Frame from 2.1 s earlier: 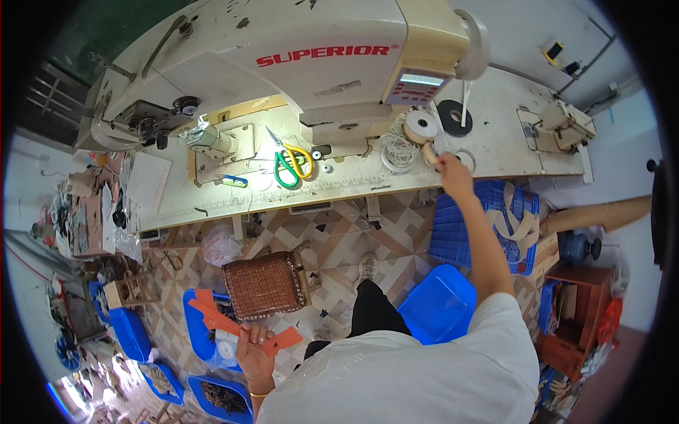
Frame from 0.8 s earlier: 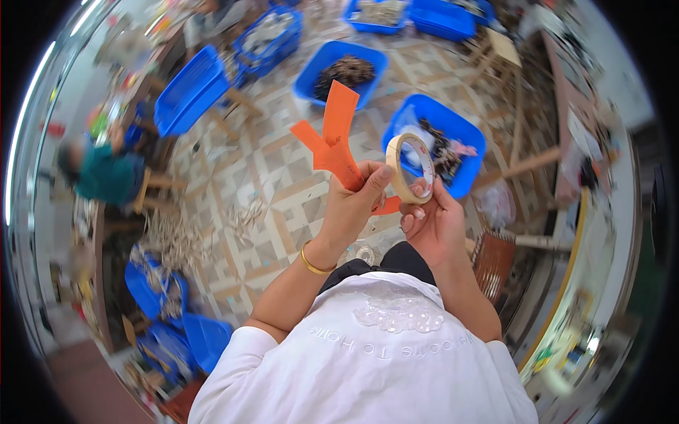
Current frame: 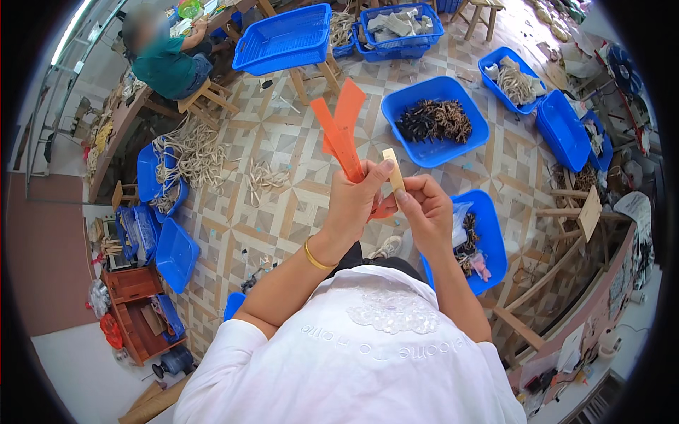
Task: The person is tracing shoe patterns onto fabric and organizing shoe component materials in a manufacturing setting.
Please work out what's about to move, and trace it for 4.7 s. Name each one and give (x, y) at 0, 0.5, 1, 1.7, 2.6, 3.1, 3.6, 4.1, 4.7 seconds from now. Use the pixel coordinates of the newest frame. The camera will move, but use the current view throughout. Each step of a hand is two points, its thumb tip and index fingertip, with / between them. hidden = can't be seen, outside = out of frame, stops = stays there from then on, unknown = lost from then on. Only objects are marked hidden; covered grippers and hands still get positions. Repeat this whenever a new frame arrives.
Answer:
roll of masking tape: (394, 173) (445, 92) (489, 48) (569, 90) (617, 166) (625, 155) (635, 177) (639, 235) (636, 276)
bundle of orange shoe patterns: (348, 157) (409, 75) (463, 26) (554, 62) (609, 162) (620, 147) (629, 162) (636, 211) (642, 244)
left hand: (387, 160)/(383, 181) (441, 83)/(437, 97) (486, 37)/(480, 46) (569, 79)/(564, 86) (609, 154)/(618, 156) (619, 143)/(626, 146) (630, 162)/(634, 164) (636, 212)/(639, 216) (640, 249)/(638, 248)
right hand: (400, 192)/(395, 185) (443, 109)/(444, 108) (487, 56)/(488, 57) (567, 95)/(567, 96) (614, 159)/(614, 160) (622, 149)/(622, 151) (633, 166)/(631, 172) (639, 223)/(639, 226) (639, 260)/(636, 265)

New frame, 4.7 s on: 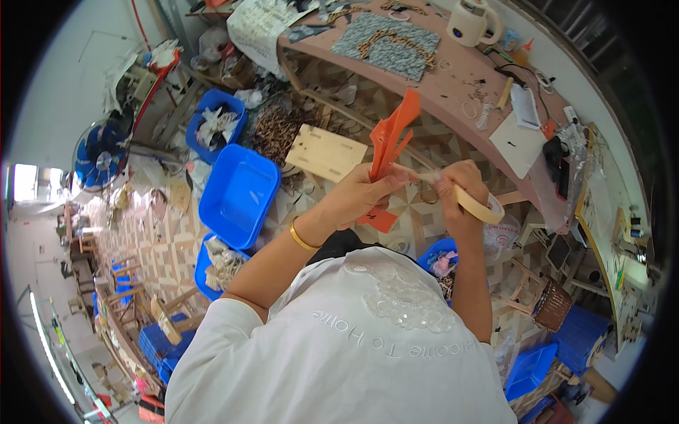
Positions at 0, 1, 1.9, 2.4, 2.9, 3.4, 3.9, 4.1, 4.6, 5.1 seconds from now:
roll of masking tape: (477, 205) (442, 173) (443, 180) (445, 176) (441, 172) (398, 151) (396, 142) (434, 128) (541, 106) (566, 103)
bundle of orange shoe patterns: (383, 159) (393, 163) (412, 146) (412, 150) (411, 154) (368, 162) (367, 139) (391, 132) (485, 98) (516, 88)
left hand: (404, 179)/(404, 185) (377, 163)/(397, 173) (398, 156)/(408, 156) (398, 165)/(410, 152) (398, 154)/(409, 163) (354, 156)/(353, 176) (362, 125)/(379, 147) (391, 116)/(400, 134) (486, 91)/(485, 98) (520, 85)/(520, 87)
right hand: (433, 179)/(441, 180) (407, 148)/(421, 153) (415, 148)/(418, 156) (413, 149)/(416, 157) (407, 152)/(408, 155) (354, 170)/(360, 155) (355, 135)/(371, 135) (375, 136)/(397, 132) (500, 99)/(490, 103) (534, 97)/(533, 98)

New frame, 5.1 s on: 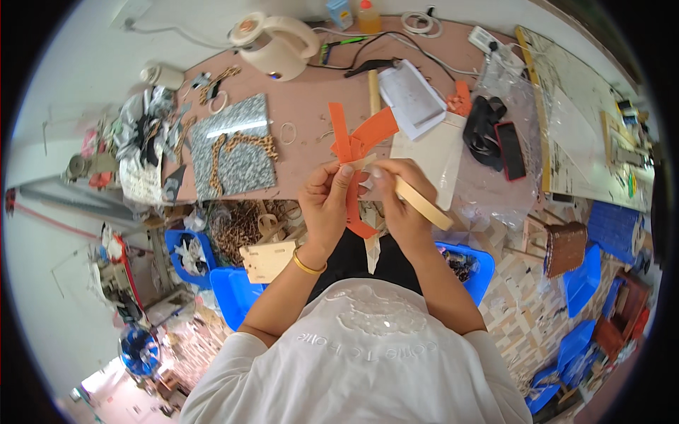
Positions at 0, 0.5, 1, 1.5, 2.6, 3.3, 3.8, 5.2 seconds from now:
roll of masking tape: (422, 204) (391, 158) (495, 83) (487, 80) (487, 80) (487, 80) (487, 80) hidden
bundle of orange shoe patterns: (350, 167) (316, 163) (341, 175) (379, 168) (433, 89) stops
bundle of orange shoe patterns: hidden hidden hidden hidden (480, 53) (477, 55) (468, 60) (468, 60)
wide orange shoe pattern marked 35: hidden hidden hidden hidden (424, 108) (415, 100) (393, 102) (272, 136)
narrow orange pattern strips: hidden hidden hidden hidden hidden (410, 84) (389, 88) hidden
left hand: (347, 169)/(354, 162) (316, 153)/(323, 155) (340, 163)/(346, 167) (377, 155)/(380, 155) (427, 108)/(428, 108) (419, 115)/(420, 98) (394, 103)/(404, 99) (268, 154)/(267, 143)
right hand: (378, 173)/(381, 168) (347, 167)/(360, 170) (443, 102)/(452, 99) (455, 108)/(450, 96) (470, 134)/(466, 131) (489, 67)/(488, 55) (414, 106)/(412, 100) (277, 149)/(277, 143)

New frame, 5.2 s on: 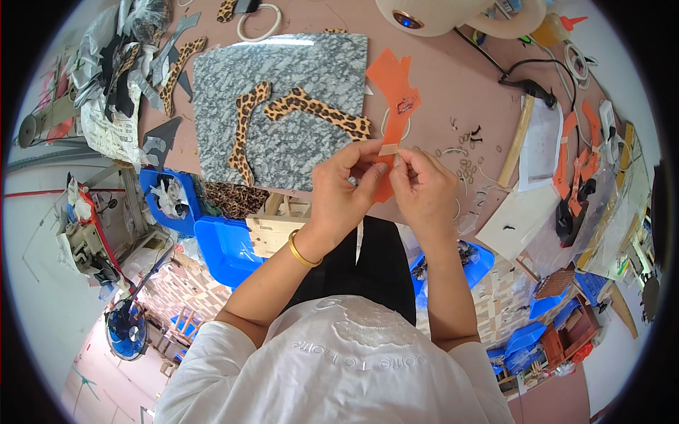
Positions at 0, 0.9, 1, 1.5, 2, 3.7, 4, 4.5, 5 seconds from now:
wide orange shoe pattern marked 35: (393, 136) (406, 168) (411, 165) (428, 157) (415, 149) (399, 159) (443, 156) (439, 135) (376, 144)
narrow orange pattern strips: hidden hidden hidden hidden hidden (421, 126) (470, 132) (474, 108) (508, 109)
left hand: (381, 169)/(382, 146) (428, 220)/(419, 184) (431, 224)/(412, 170) (415, 199)/(413, 195) (405, 188)/(415, 158) (399, 179)/(418, 169) (447, 172)/(450, 153) (457, 148)/(436, 140) (373, 150)/(374, 150)
right hand: (398, 163)/(401, 155) (419, 183)/(427, 186) (421, 181)/(430, 187) (414, 177)/(421, 182) (416, 176)/(420, 166) (471, 137)/(462, 131) (467, 143)/(454, 142) (464, 125)/(464, 127) (515, 122)/(520, 107)

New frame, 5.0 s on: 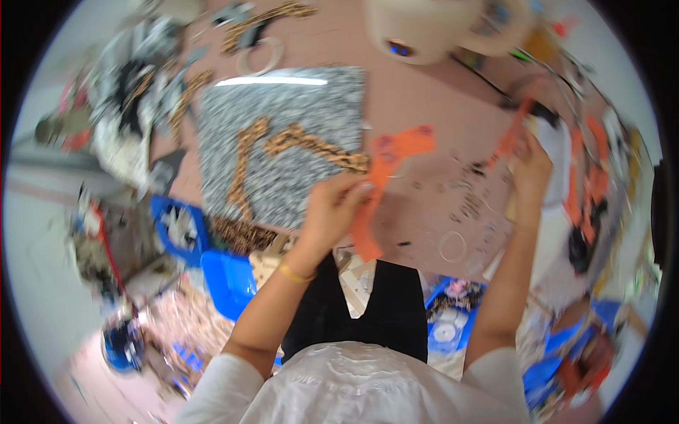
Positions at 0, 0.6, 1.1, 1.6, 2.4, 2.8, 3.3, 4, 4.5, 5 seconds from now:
wide orange shoe pattern marked 35: (376, 182) (276, 176) (286, 221) (294, 178) (308, 115) (305, 105) stops
narrow orange pattern strips: (511, 135) (511, 99) (508, 116) (508, 116) (508, 116) (508, 116) (508, 116) (523, 126) hidden hidden
left hand: (369, 187)/(370, 187) (260, 175)/(258, 176) (288, 213)/(281, 215) (289, 223)/(283, 213) (177, 108)/(183, 113) (188, 80)/(192, 92) (290, 110)/(288, 109) (255, 96)/(245, 81) (243, 75)/(232, 65) (204, 93)/(196, 85)
right hand: (520, 148)/(523, 131) (490, 124)/(495, 127) (450, 274)/(446, 264) (391, 230)/(420, 225) (338, 111)/(345, 96) (380, 153)/(391, 134) (522, 242)/(531, 235) (517, 143)/(530, 129) (509, 93)/(508, 88) (535, 106)/(538, 100)

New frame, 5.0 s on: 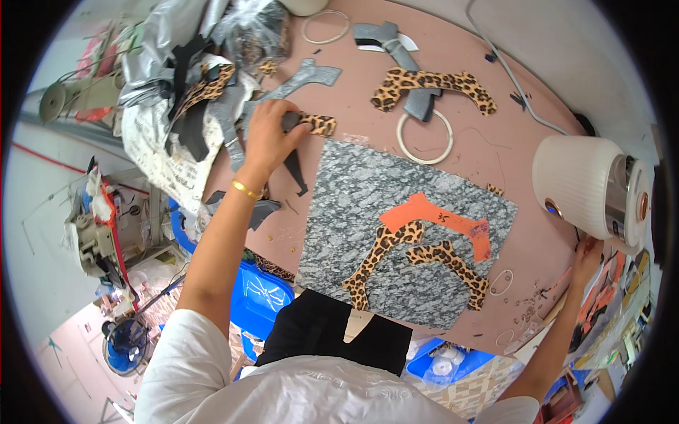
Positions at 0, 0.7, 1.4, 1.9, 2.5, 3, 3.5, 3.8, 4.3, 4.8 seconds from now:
wide orange shoe pattern marked 35: (443, 217) (443, 217) (443, 217) (443, 217) (443, 217) (443, 217) (443, 217) (443, 217) (537, 213) (511, 204)
narrow orange pattern strips: hidden (581, 237) (597, 251) (597, 251) (597, 251) (597, 251) (597, 251) (597, 251) hidden hidden
leopard-print fabric piece: (375, 258) (375, 258) (375, 258) (375, 258) (355, 237) (296, 149) (300, 162) stops
leopard-print fabric piece: (456, 265) (456, 265) (456, 265) (456, 265) (456, 265) (456, 265) (457, 265) (413, 220) (416, 200) (418, 214)
thin yellow and white pen: hidden hidden hidden (545, 282) (508, 247) (528, 271) (490, 300) (506, 274) (533, 288) (518, 287)
left hand: (305, 129)/(294, 112) (409, 206)/(419, 182) (460, 196)/(466, 171) (377, 212)/(362, 208) (346, 257)/(341, 234) (291, 183)/(287, 165) (428, 251)/(439, 229) (375, 218)/(373, 205) (376, 192)/(374, 177) (390, 206)/(394, 192)
right hand: (589, 237)/(592, 231) (587, 245)/(589, 243) (581, 204)/(582, 206) (537, 259)/(540, 251) (493, 236)/(503, 236) (529, 256)/(523, 247) (475, 293)/(490, 276) (492, 264)/(507, 249) (531, 266)/(532, 257) (514, 269)/(514, 253)

